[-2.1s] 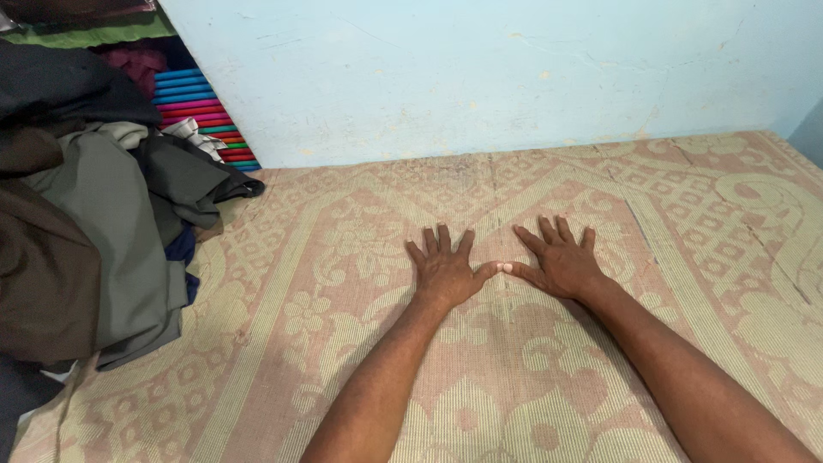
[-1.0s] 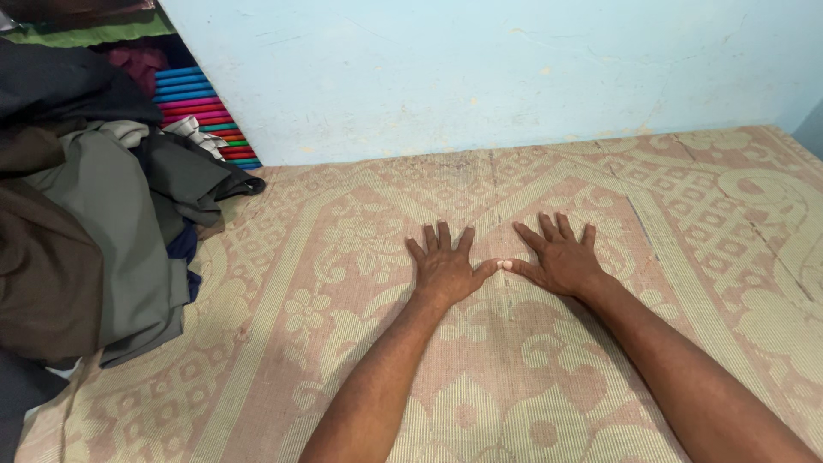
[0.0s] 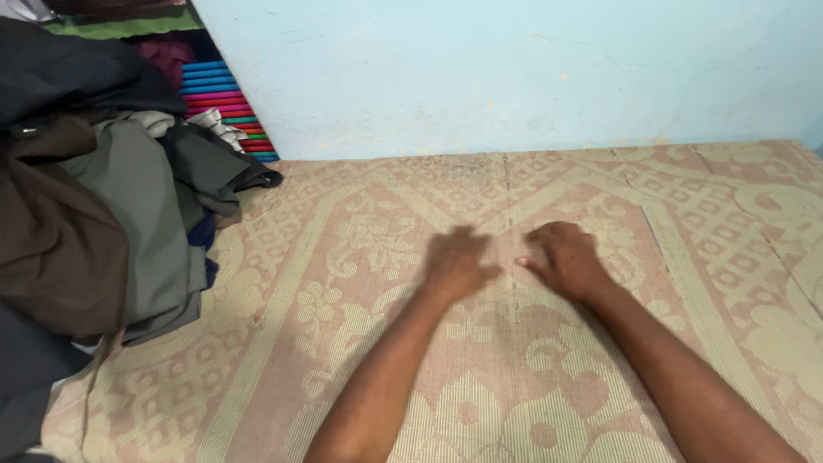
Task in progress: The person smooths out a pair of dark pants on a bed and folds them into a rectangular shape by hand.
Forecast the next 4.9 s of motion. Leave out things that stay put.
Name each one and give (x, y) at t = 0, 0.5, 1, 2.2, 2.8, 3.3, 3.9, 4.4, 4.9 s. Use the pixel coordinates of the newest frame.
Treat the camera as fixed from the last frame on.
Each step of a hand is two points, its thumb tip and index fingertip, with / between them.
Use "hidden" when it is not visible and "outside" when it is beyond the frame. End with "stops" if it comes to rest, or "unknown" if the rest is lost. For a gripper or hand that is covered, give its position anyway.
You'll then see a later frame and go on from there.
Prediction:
dark charcoal pants: (75, 75) (75, 75) (75, 75) (22, 73) (353, 236) (454, 233) (454, 199) (440, 163) (427, 207)
left hand: (502, 274)/(488, 239) (377, 234)/(372, 244) (459, 263)/(448, 268) (128, 111)/(137, 107) (473, 300)/(469, 258) (294, 240)/(293, 240) (405, 246)/(399, 190) (273, 164)/(275, 133) (337, 235)/(312, 185)
right hand: (522, 263)/(528, 241) (569, 252)/(578, 244) (471, 341)/(460, 299) (532, 269)/(542, 231) (509, 292)/(501, 255) (723, 190)/(719, 187) (472, 387)/(457, 362) (723, 192)/(725, 191) (700, 213)/(725, 189)

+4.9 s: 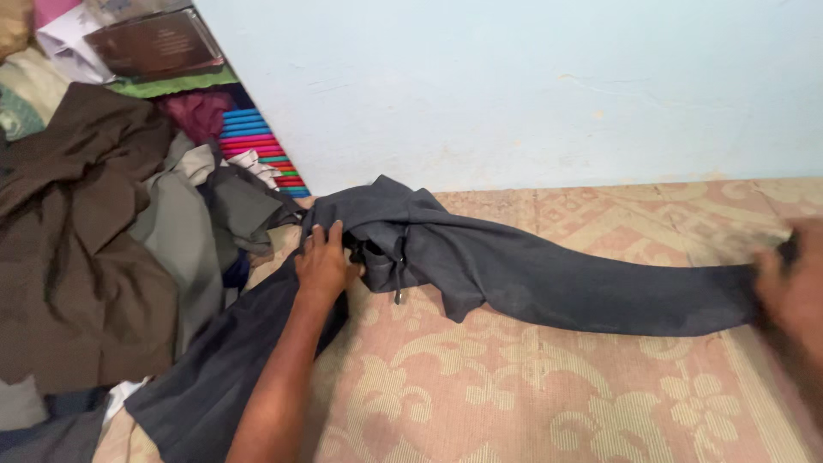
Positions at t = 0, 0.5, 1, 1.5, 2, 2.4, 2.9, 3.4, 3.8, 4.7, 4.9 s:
dark charcoal pants: (444, 255) (427, 247) (491, 284) (522, 262) (511, 256) (526, 243) (527, 232) (536, 263) (540, 254) (513, 260) (536, 266)
left hand: (358, 272)/(336, 224) (276, 228)/(270, 212) (578, 364)/(602, 338) (387, 269)/(361, 242) (385, 158)/(379, 141) (399, 229)/(370, 207) (361, 251)/(358, 240) (388, 207)/(369, 192) (382, 293)/(356, 287) (326, 299)/(306, 289) (334, 303)/(313, 295)
right hand: (746, 264)/(776, 239) (688, 256)/(703, 258) (527, 368)/(529, 360) (664, 252)/(703, 218) (635, 285)/(643, 267) (619, 284)/(629, 247) (618, 277)/(630, 269) (725, 257)/(725, 238) (555, 338)/(550, 316) (586, 318)/(578, 294) (579, 333)/(554, 288)

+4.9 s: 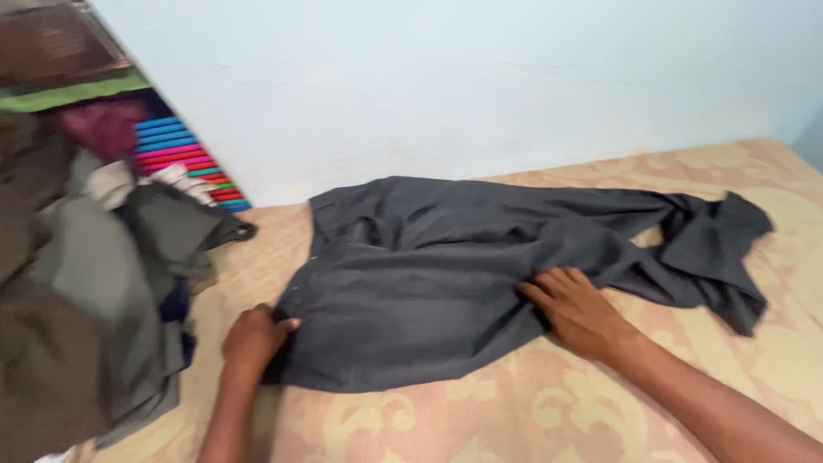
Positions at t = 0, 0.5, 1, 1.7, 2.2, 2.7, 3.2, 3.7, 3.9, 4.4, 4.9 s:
dark charcoal pants: (502, 264) (497, 271) (493, 273) (487, 275) (485, 296) (473, 295) (468, 301) (467, 308) (477, 304) (460, 317) (441, 265)
left hand: (296, 324)/(271, 318) (308, 315)/(278, 307) (313, 313)/(281, 308) (253, 315)/(221, 305) (276, 319)/(252, 315) (242, 342)/(225, 330) (300, 313)/(297, 293) (530, 255)/(562, 216) (575, 237)/(585, 227) (426, 239)/(418, 211) (361, 231)/(349, 212)
right hand: (548, 323)/(520, 282) (544, 311)/(519, 282) (523, 355)/(512, 266) (511, 349)/(534, 318) (544, 408)/(568, 377) (616, 289)/(628, 266) (637, 275)/(649, 264) (658, 280)/(676, 273) (687, 252)/(703, 242) (691, 265)/(720, 251) (751, 221)/(783, 208)

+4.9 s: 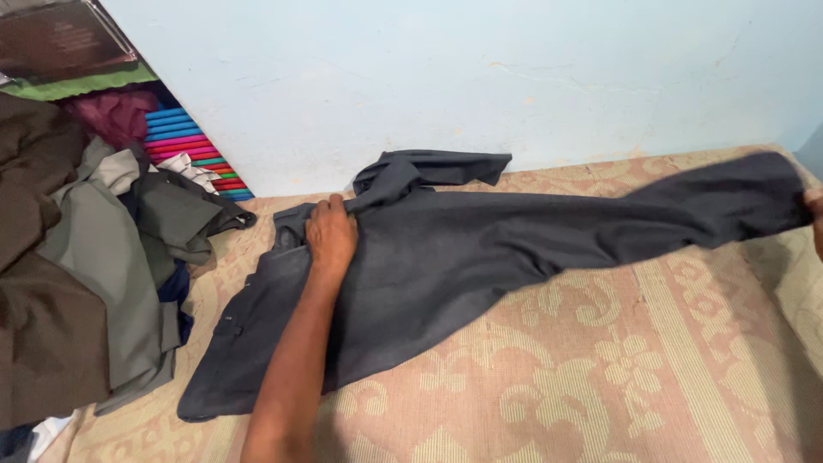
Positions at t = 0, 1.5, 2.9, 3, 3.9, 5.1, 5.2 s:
dark charcoal pants: (431, 257) (377, 248) (408, 253) (410, 252) (410, 276) (423, 291) (426, 295)
left hand: (353, 222)/(343, 203) (363, 297)/(355, 285) (350, 284)/(342, 278) (351, 288)/(350, 286) (283, 315)/(241, 300) (440, 356)/(461, 336) (443, 360)/(461, 347)
right hand: (741, 223)/(774, 211) (420, 235)/(414, 222) (529, 283)/(530, 262) (536, 270)/(541, 262) (613, 278)/(613, 262) outside outside

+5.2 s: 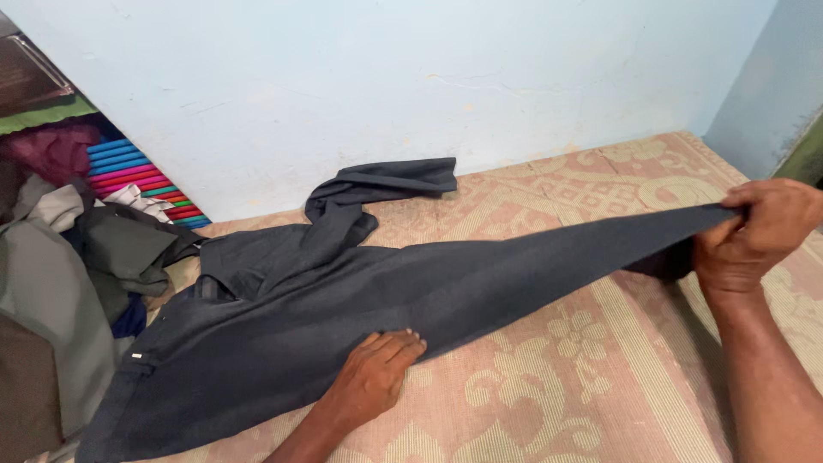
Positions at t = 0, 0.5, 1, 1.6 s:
left hand: (402, 361)/(418, 345) (402, 375)/(415, 365) stops
right hand: (743, 219)/(737, 213) (655, 262)/(694, 266) (691, 220)/(712, 227) (680, 214)/(693, 212)

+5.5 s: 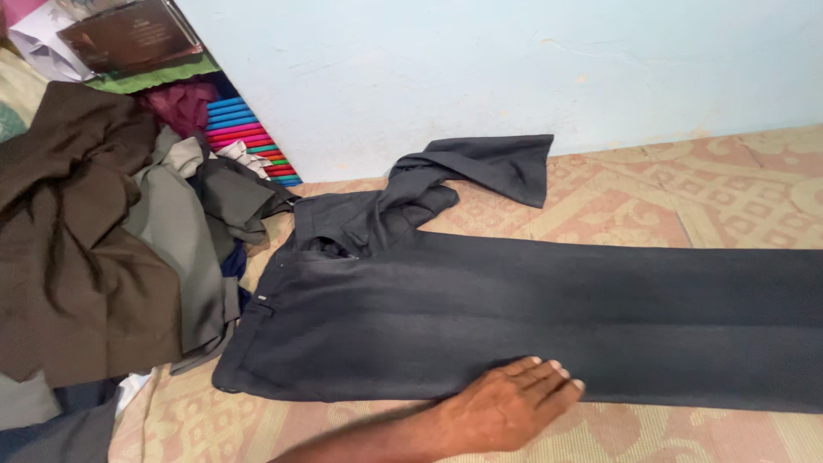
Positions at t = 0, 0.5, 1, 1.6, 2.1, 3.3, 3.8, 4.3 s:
left hand: (552, 420)/(575, 389) (563, 445)/(584, 394) (537, 406)/(545, 337) (323, 241)/(299, 238) (333, 179)/(331, 164) (303, 281)/(289, 268) (299, 273)/(285, 262) (481, 317)/(490, 284)

